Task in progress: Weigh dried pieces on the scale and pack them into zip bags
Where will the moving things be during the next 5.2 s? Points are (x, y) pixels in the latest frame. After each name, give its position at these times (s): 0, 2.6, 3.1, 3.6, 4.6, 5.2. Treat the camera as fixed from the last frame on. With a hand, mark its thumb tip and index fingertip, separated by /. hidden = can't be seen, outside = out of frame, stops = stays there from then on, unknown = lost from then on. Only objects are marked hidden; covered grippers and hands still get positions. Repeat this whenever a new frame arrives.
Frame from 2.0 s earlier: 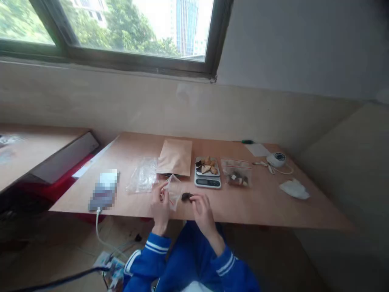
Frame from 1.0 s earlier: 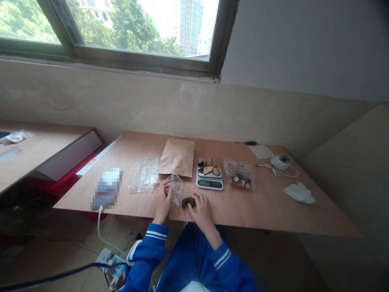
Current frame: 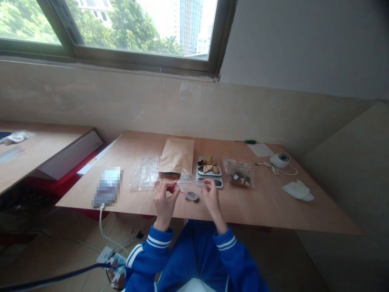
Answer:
clear zip bag with red seal: (190, 187) (187, 181) (187, 181) (188, 179) (190, 176) (190, 176)
left hand: (176, 186)/(176, 184) (175, 173)/(180, 174) (177, 172)/(181, 175) unknown
right hand: (203, 184)/(203, 183) (203, 169)/(212, 159) (208, 168)/(211, 160) stops

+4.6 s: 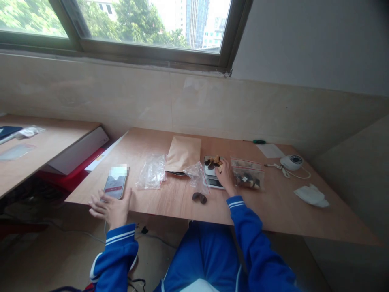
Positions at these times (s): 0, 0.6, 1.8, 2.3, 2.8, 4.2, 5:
handful of pale dried slices: (219, 168) (219, 168) (220, 167) (221, 165) (227, 165) (194, 179) (198, 180)
handful of brown dried pieces: (212, 162) (212, 162) (212, 162) (212, 162) (212, 162) (209, 164) (203, 162)
left hand: (128, 189)/(100, 189) (120, 191)/(96, 187) (151, 186)/(149, 184) (199, 191)/(195, 188) (202, 177)/(199, 178) (183, 174)/(188, 177) (186, 174)/(190, 170)
right hand: (217, 167)/(219, 160) (217, 167)/(219, 160) (217, 166)/(221, 159) (219, 166)/(220, 162) (221, 162)/(223, 160) (208, 159)/(203, 156) (204, 157)/(200, 162)

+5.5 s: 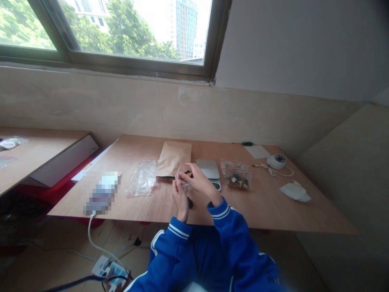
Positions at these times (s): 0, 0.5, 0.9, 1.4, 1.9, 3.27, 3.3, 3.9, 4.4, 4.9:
clear zip bag with red seal: (185, 181) (186, 176) (184, 177) (186, 181) (193, 189) (198, 190) (199, 191) (198, 191) (194, 189) (192, 193)
handful of pale dried slices: (189, 179) (188, 174) (185, 178) (189, 183) (195, 192) (200, 195) (201, 195) (200, 195) (197, 196) (194, 197)
handful of brown dried pieces: (188, 173) (184, 173) (179, 177) (180, 184) (188, 193) (191, 193) (192, 193) hidden hidden (188, 197)
left hand: (178, 179)/(182, 176) (176, 181)/(182, 176) (173, 179)/(173, 178) (169, 178)/(171, 180) (179, 179)/(180, 182) (183, 180)/(183, 183) (185, 181)/(185, 184) (194, 185)/(193, 186) (193, 184)/(192, 184) (187, 184)/(187, 184)
right hand: (181, 173)/(183, 166) (187, 182)/(194, 168) (200, 175)/(196, 172) (203, 174)/(201, 177) (211, 175)/(209, 180) (218, 182)/(218, 172) (213, 182)/(213, 173) (200, 179)/(196, 184) (197, 179)/(194, 185) (191, 180)/(191, 183)

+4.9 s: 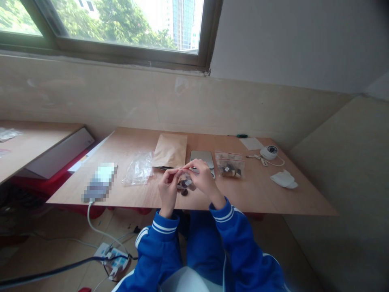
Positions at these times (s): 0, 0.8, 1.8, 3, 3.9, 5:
clear zip bag with red seal: (185, 180) (187, 181) (188, 181) (184, 180) (233, 182) (233, 171)
pair of dark dried pieces: (183, 191) (183, 191) (183, 191) (183, 191) (183, 191) (199, 162)
handful of pale dried slices: (188, 183) (188, 183) (191, 184) (187, 183) (233, 184) (235, 173)
handful of brown dried pieces: (183, 185) (185, 184) (184, 184) (177, 185) (230, 189) (228, 177)
left hand: (181, 171)/(181, 172) (183, 172)/(182, 172) (182, 173)/(181, 173) (171, 169)/(175, 172) (161, 172)/(167, 175) (162, 159)/(163, 157)
right hand: (185, 168)/(184, 171) (189, 168)/(187, 174) (193, 172)/(190, 176) (198, 173)/(192, 175) (238, 173)/(246, 168) (197, 165)/(191, 160)

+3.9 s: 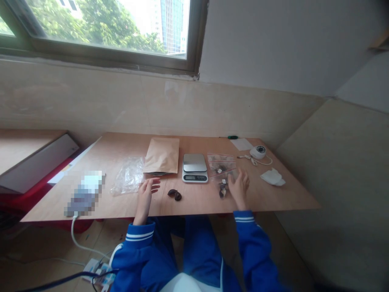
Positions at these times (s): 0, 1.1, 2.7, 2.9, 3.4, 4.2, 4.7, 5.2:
clear zip bag with red seal: (226, 183) (224, 170) stops
pair of dark dried pieces: (175, 195) (191, 165) (196, 163) stops
handful of pale dried slices: (226, 186) (227, 175) stops
handful of brown dried pieces: (222, 191) (221, 179) stops
handful of reddish-brown dried pieces: hidden hidden hidden (166, 172) (193, 161) (196, 156) stops
left hand: (153, 178)/(159, 180) (153, 165)/(155, 162) (159, 165)/(161, 163) (158, 164)/(159, 162) (151, 157)/(152, 156) (151, 157)/(152, 156) (155, 157)/(155, 155) (157, 166)/(158, 162)
right hand: (230, 174)/(238, 169) (190, 168)/(184, 164) unknown

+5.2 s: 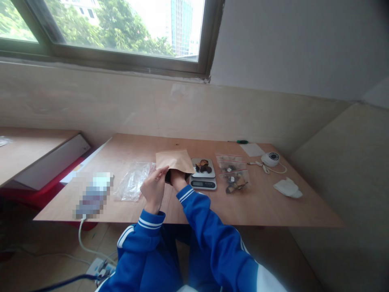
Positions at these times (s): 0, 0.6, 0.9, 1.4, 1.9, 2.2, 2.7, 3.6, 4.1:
small bunch of dark dried strips: hidden (171, 172) (189, 169) (198, 169) stops
round dark dried piece: hidden hidden hidden hidden (209, 169) (209, 169) (210, 167) (217, 172) (219, 174)
left hand: (165, 171)/(166, 167) (163, 166)/(164, 163) (162, 161)/(162, 159) (162, 161)/(161, 159) (162, 162)/(161, 160) stops

